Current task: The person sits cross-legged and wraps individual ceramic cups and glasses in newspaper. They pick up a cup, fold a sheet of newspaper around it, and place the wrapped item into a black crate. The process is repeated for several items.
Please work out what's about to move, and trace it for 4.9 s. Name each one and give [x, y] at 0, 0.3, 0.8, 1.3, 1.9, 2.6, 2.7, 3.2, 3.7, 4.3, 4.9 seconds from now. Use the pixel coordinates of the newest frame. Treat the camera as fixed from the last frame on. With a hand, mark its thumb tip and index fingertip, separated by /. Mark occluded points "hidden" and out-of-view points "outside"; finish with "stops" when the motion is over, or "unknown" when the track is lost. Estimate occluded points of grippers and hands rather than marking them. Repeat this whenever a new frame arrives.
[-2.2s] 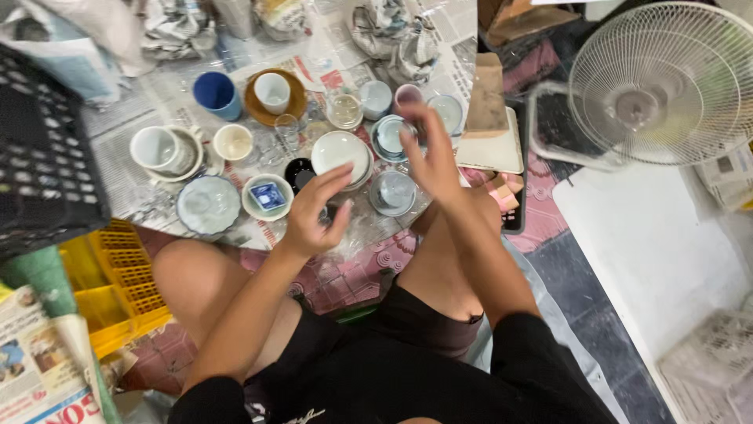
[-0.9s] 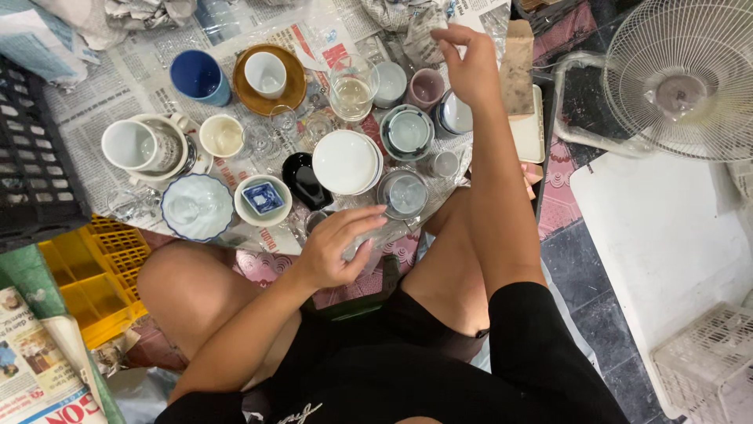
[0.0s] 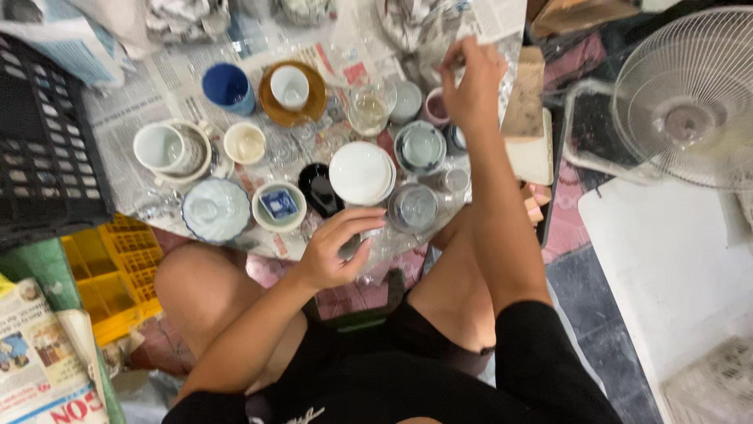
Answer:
newspaper sheet with blue lettering: [439, 42] [346, 123] [285, 201] [302, 226] [294, 223] [284, 213] [283, 213] [221, 197] [248, 196] [262, 195] [294, 213]
small tan bowl with white inside: hidden hidden hidden hidden hidden hidden hidden [377, 145] [357, 159] [355, 159] [356, 153]
left hand: [368, 241]/[378, 222] [324, 230]/[298, 172] [285, 230]/[293, 182] [294, 259]/[300, 185] [258, 227]/[296, 197] [269, 235]/[268, 193] [268, 234]/[264, 197] [164, 210]/[186, 183] [194, 200]/[223, 175] [209, 200]/[237, 179] [246, 224]/[275, 189]
right hand: [442, 70]/[450, 61] [375, 180]/[375, 180] [314, 265]/[314, 227] [320, 252]/[329, 213] [346, 260]/[330, 242] [328, 259]/[330, 246] [321, 265]/[328, 251] [362, 189]/[373, 177] [349, 199]/[355, 190] [350, 198]/[354, 187] [352, 214]/[348, 175]

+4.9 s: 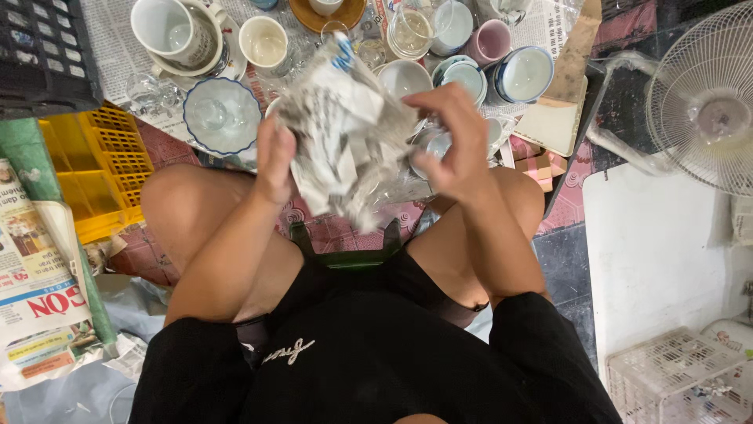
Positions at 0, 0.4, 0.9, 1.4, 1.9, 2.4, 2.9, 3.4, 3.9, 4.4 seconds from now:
newspaper sheet with blue lettering: [345, 132] [363, 129] [359, 193] [355, 260] [359, 247] [347, 237] [346, 254] [338, 247] [370, 234] [366, 245]
left hand: [286, 134]/[317, 103] [297, 113]/[273, 61] [301, 178]/[305, 164] [329, 231]/[314, 220] [314, 231]/[314, 206] [287, 203]/[292, 217] [312, 229]/[306, 221] [296, 214]/[302, 203] [320, 220]/[322, 205] [291, 224]/[305, 232]
right hand: [406, 148]/[411, 102] [393, 148]/[401, 92] [417, 206]/[409, 171] [396, 292]/[420, 216] [416, 206]/[408, 193] [415, 205]/[412, 200] [419, 194]/[418, 187] [369, 252]/[381, 203] [399, 221]/[406, 194] [407, 219]/[408, 215]

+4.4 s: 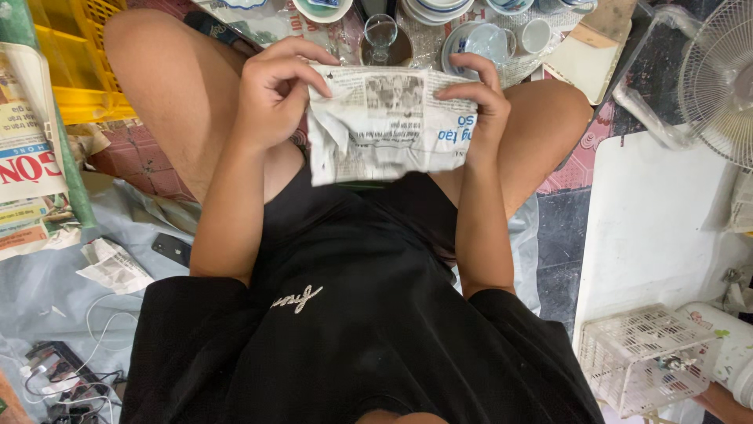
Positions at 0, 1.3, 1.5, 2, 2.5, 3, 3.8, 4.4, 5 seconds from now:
newspaper sheet with blue lettering: [388, 122] [382, 101] [378, 110] [379, 106] [374, 159] [403, 136] [374, 114] [383, 97] [388, 114]
left hand: [308, 82]/[325, 89] [332, 78]/[320, 29] [338, 88]/[329, 32] [330, 63]/[331, 55] [389, 121]/[381, 114] [363, 123]/[349, 113] [366, 103]/[363, 94] [354, 81]/[353, 80] [333, 87]/[342, 97]
right hand: [435, 103]/[439, 94] [425, 98]/[509, 35] [423, 101]/[493, 33] [454, 80]/[450, 73] [402, 105]/[405, 98] [468, 79]/[467, 72] [436, 75]/[439, 61] [426, 89]/[424, 76] [436, 93]/[427, 96]

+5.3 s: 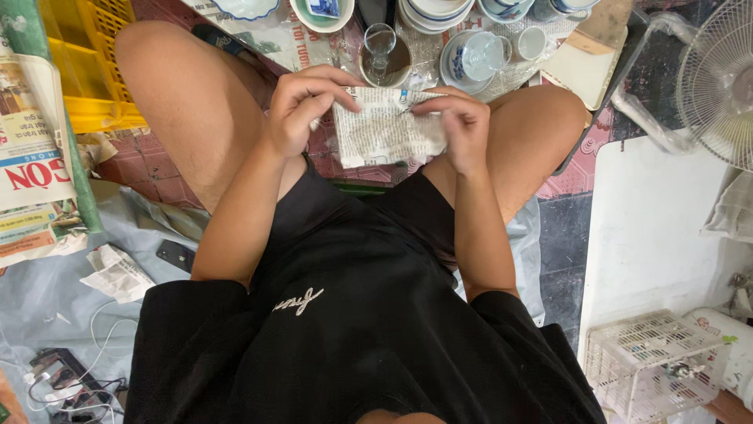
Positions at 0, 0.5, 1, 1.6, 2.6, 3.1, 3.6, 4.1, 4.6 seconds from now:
newspaper sheet with blue lettering: [388, 125] [383, 102] [385, 99] [381, 112] [394, 97] [387, 96] [392, 122] [388, 124] [386, 129]
left hand: [327, 107]/[346, 108] [355, 94]/[346, 51] [348, 76]/[333, 97] [334, 77]/[340, 67] [365, 99]/[358, 98] [367, 98]/[339, 112] [348, 108]/[364, 105] [375, 111]/[363, 92] [375, 112]/[372, 103]
right hand: [440, 111]/[420, 109] [408, 109]/[460, 46] [422, 98]/[421, 88] [421, 103]/[418, 96] [407, 118]/[414, 80] [408, 100]/[413, 106] [429, 104]/[424, 94] [404, 124]/[417, 114] [400, 115]/[424, 72]

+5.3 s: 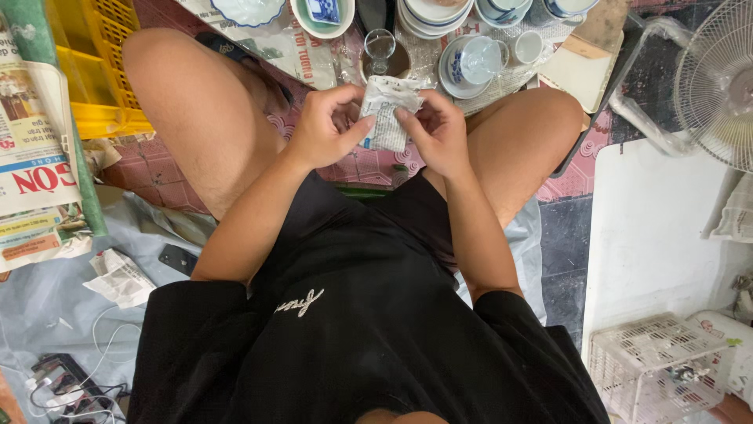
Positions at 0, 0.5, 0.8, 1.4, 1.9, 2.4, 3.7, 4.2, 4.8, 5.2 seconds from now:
newspaper sheet with blue lettering: [387, 113] [384, 121] [384, 118] [380, 108] [389, 116] [391, 117] [230, 32] hidden hidden hidden
left hand: [372, 119]/[374, 103] [357, 117]/[369, 118] [355, 122]/[370, 118] [366, 98]/[367, 83] [377, 115]/[375, 101] [379, 122]/[378, 101] [229, 38]/[219, 10] unknown
right hand: [401, 114]/[403, 101] [413, 123]/[396, 118] [396, 124]/[393, 112] [397, 118]/[390, 107] [404, 104]/[400, 101] [410, 102]/[399, 91] [348, 115]/[344, 52] [258, 149]/[234, 91] [263, 119]/[237, 86] [411, 17]/outside

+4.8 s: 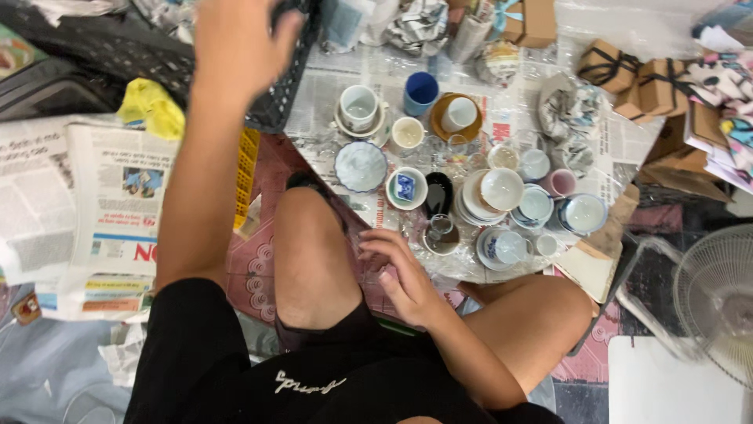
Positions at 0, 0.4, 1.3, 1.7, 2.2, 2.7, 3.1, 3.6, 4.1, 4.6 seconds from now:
cup wrapped in green-tinted newspaper: [573, 154] [573, 154] [600, 157] [602, 150] [625, 130] [434, 175] [456, 185] [454, 192] [454, 173] [464, 182]
left hand: [294, 22]/outside [516, 219]/[541, 198] [497, 233]/[519, 214] [501, 232]/[522, 200] [495, 203]/[501, 171] [393, 160]/[430, 158] [427, 178]/[457, 176] [426, 186]/[454, 183] [408, 150]/[450, 156] [406, 163]/[443, 167]
right hand: [383, 275]/[366, 247] [484, 235]/[489, 204] [585, 147]/[575, 176] [589, 161]/[589, 164] [609, 167]/[610, 159] [451, 223]/[469, 187] [429, 218]/[480, 179] [440, 238]/[484, 193] [481, 198]/[499, 190] [518, 188]/[528, 173]

